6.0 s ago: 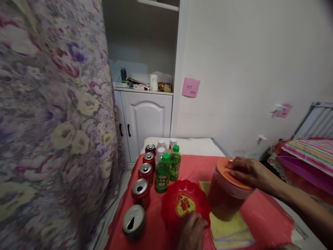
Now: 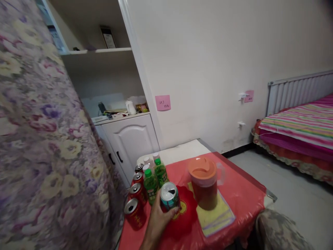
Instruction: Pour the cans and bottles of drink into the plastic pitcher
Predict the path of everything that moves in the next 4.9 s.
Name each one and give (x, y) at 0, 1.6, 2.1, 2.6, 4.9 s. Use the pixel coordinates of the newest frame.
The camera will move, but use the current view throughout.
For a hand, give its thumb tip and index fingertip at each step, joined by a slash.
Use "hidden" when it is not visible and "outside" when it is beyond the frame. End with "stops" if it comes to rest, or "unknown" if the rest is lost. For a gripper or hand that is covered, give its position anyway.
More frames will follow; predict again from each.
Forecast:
left hand: (176, 207)/(167, 188) (179, 209)/(174, 192) unknown

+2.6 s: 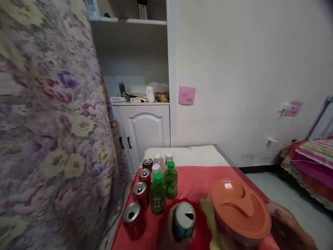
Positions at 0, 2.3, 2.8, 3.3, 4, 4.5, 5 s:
plastic pitcher with orange lid: (238, 220) hidden hidden (231, 247) (234, 248) stops
left hand: (189, 239)/(180, 207) outside/(187, 210) outside/(187, 211) outside/(185, 210) outside/(188, 210) outside/(187, 210) unknown

